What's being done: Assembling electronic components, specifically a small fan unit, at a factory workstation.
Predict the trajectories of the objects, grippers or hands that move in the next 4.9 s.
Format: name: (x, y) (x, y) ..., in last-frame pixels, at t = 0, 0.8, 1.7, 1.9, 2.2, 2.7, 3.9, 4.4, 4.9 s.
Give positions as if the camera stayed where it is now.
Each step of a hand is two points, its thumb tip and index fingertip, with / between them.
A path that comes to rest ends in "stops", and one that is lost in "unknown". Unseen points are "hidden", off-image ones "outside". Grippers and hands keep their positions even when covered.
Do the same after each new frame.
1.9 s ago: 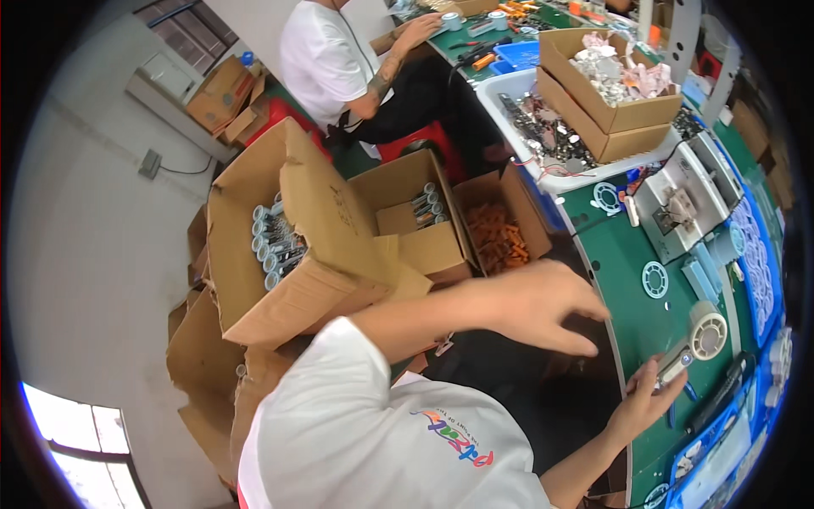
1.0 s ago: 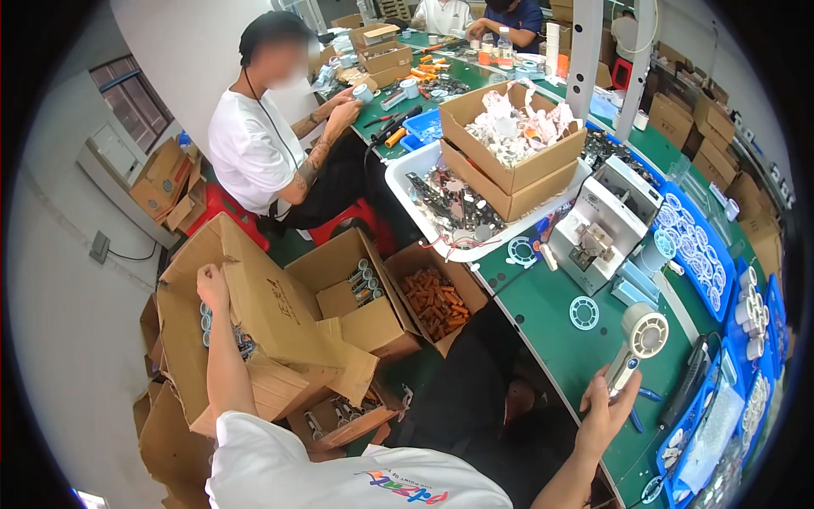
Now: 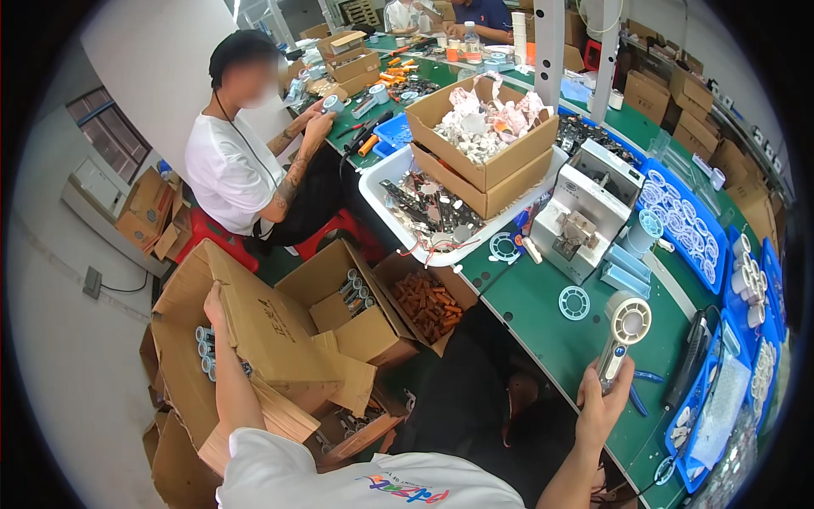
cream handheld fan: (621, 336) (621, 337) (620, 337) (620, 338) (620, 338) (621, 338) (624, 347) (648, 338) (610, 315)

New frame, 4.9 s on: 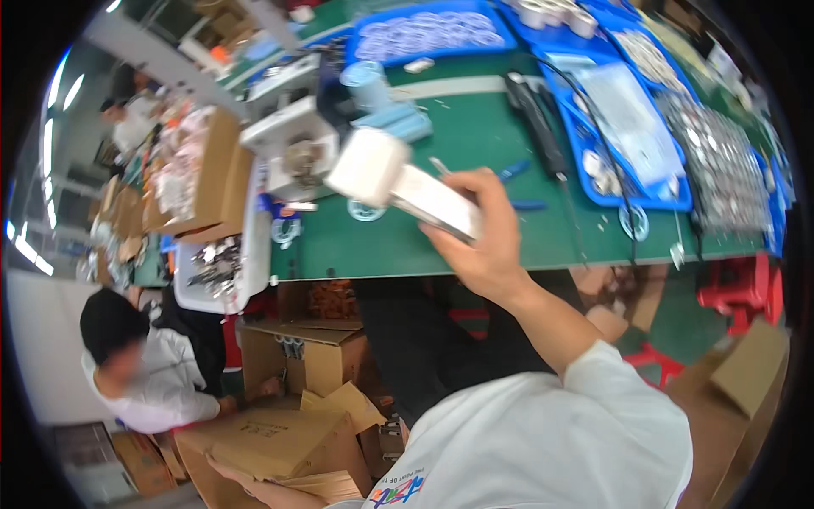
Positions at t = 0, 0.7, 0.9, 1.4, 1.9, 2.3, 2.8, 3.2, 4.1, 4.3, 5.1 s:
cream handheld fan: (401, 186) (460, 195) (463, 195) (459, 197) (449, 189) (443, 191) (499, 194) (492, 190) (610, 224) (604, 211) (439, 286)
right hand: (438, 231)/(448, 185) (448, 242)/(443, 207) (451, 244)/(446, 209) (451, 245)/(443, 210) (439, 247)/(440, 211) (440, 248)/(444, 209) (476, 264)/(468, 204) (515, 264)/(465, 211) (606, 280)/(590, 182) (564, 273)/(561, 179) (450, 277)/(398, 274)

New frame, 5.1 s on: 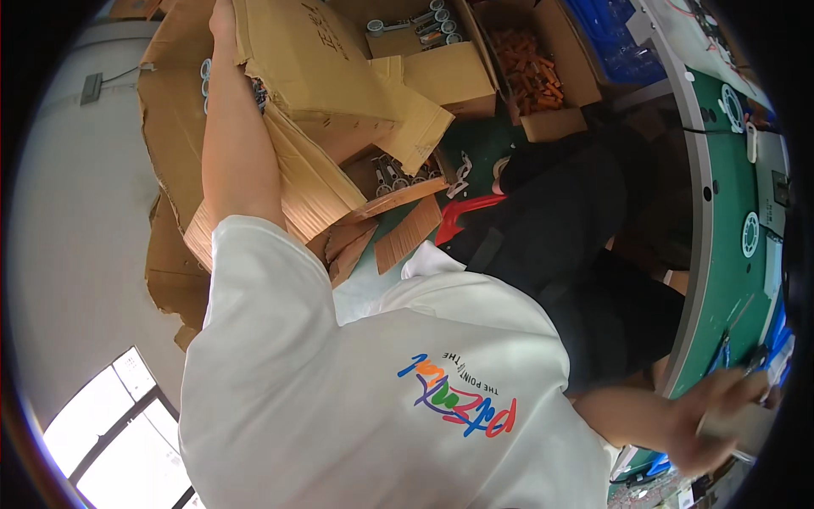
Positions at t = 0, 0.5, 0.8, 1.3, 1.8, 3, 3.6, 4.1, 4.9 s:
cream handheld fan: (745, 426) (747, 412) (751, 382) (758, 374) (759, 355) (753, 393) hidden hidden hidden
left hand: outside outside/(179, 1) (424, 199)/(416, 213) (404, 162)/(403, 163) (435, 194)/(414, 181) (402, 192)/(405, 198) (398, 188)/(384, 181) (392, 186)/(381, 178) (387, 180)/(383, 166)
right hand: (742, 415)/(764, 403) (739, 414)/(770, 379) (741, 393)/(770, 348) (740, 406)/(773, 314) (746, 374)/(773, 303) (722, 439)/(772, 331) (729, 446)/(726, 428) unknown

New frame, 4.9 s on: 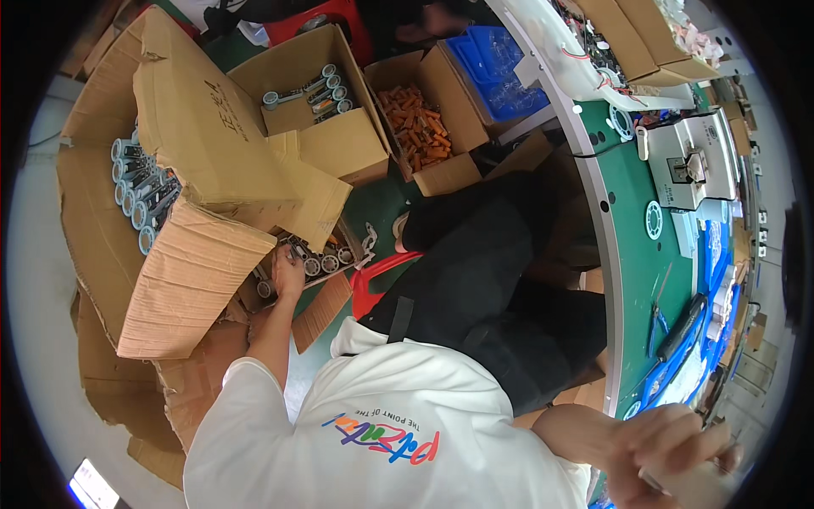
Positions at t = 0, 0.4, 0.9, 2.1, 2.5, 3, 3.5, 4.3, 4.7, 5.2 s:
cream handheld fan: (697, 487) (712, 473) (707, 481) (669, 286) (672, 294) (669, 288) (669, 299) (671, 300) (672, 299) (668, 306)
left hand: (294, 261)/(288, 248) (296, 265)/(292, 254) (296, 263)/(292, 252) (564, 250)/(570, 246) (660, 277)/(656, 276) (664, 289)/(661, 294) (658, 302)/(662, 297) stops
right hand: outside/(720, 484) outside/(718, 477) outside/(735, 452) (643, 327)/(652, 293) (652, 326)/(657, 295) (652, 319)/(657, 291) (657, 325)/(654, 291) stops

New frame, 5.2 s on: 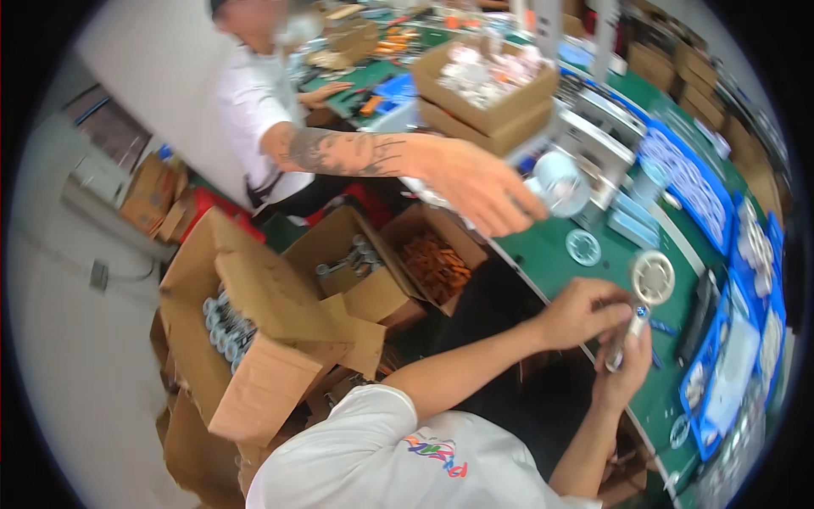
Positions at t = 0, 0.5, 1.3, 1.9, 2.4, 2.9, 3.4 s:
cream handheld fan: (644, 303) (633, 299) (631, 299) (636, 302) (629, 297) stops
right hand: (632, 331)/(626, 304) (624, 331)/(619, 302) (621, 332)/(617, 303) (621, 333)/(620, 303) (617, 333)/(616, 303) stops

